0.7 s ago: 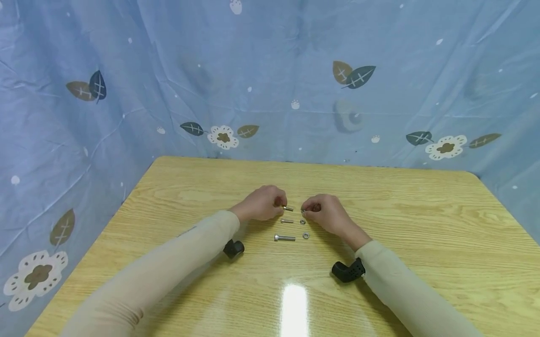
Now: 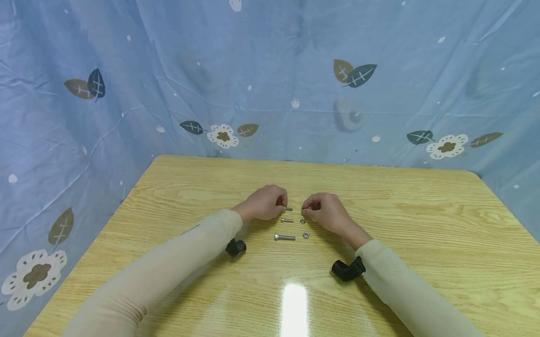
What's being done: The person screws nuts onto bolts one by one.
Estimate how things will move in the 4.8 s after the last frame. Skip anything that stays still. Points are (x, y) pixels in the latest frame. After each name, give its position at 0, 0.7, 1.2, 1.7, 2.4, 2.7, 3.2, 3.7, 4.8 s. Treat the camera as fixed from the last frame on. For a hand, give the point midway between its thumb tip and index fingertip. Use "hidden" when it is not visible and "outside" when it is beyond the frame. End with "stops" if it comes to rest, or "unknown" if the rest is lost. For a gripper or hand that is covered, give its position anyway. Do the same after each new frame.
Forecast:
small silver bolt: (289, 209) (289, 205) (292, 203) (294, 202) (292, 203) (293, 202) (293, 202) (295, 201) (297, 198)
small silver hex nut: (304, 211) (303, 205) (301, 202) (300, 202) (297, 202) (297, 202) (298, 202) stops
left hand: (286, 210) (287, 208) (291, 206) (292, 205) (291, 205) (291, 205) (292, 205) (293, 204) (295, 196)
right hand: (304, 212) (303, 207) (301, 203) (301, 203) (298, 204) (298, 203) (300, 205) (301, 199) (303, 201)

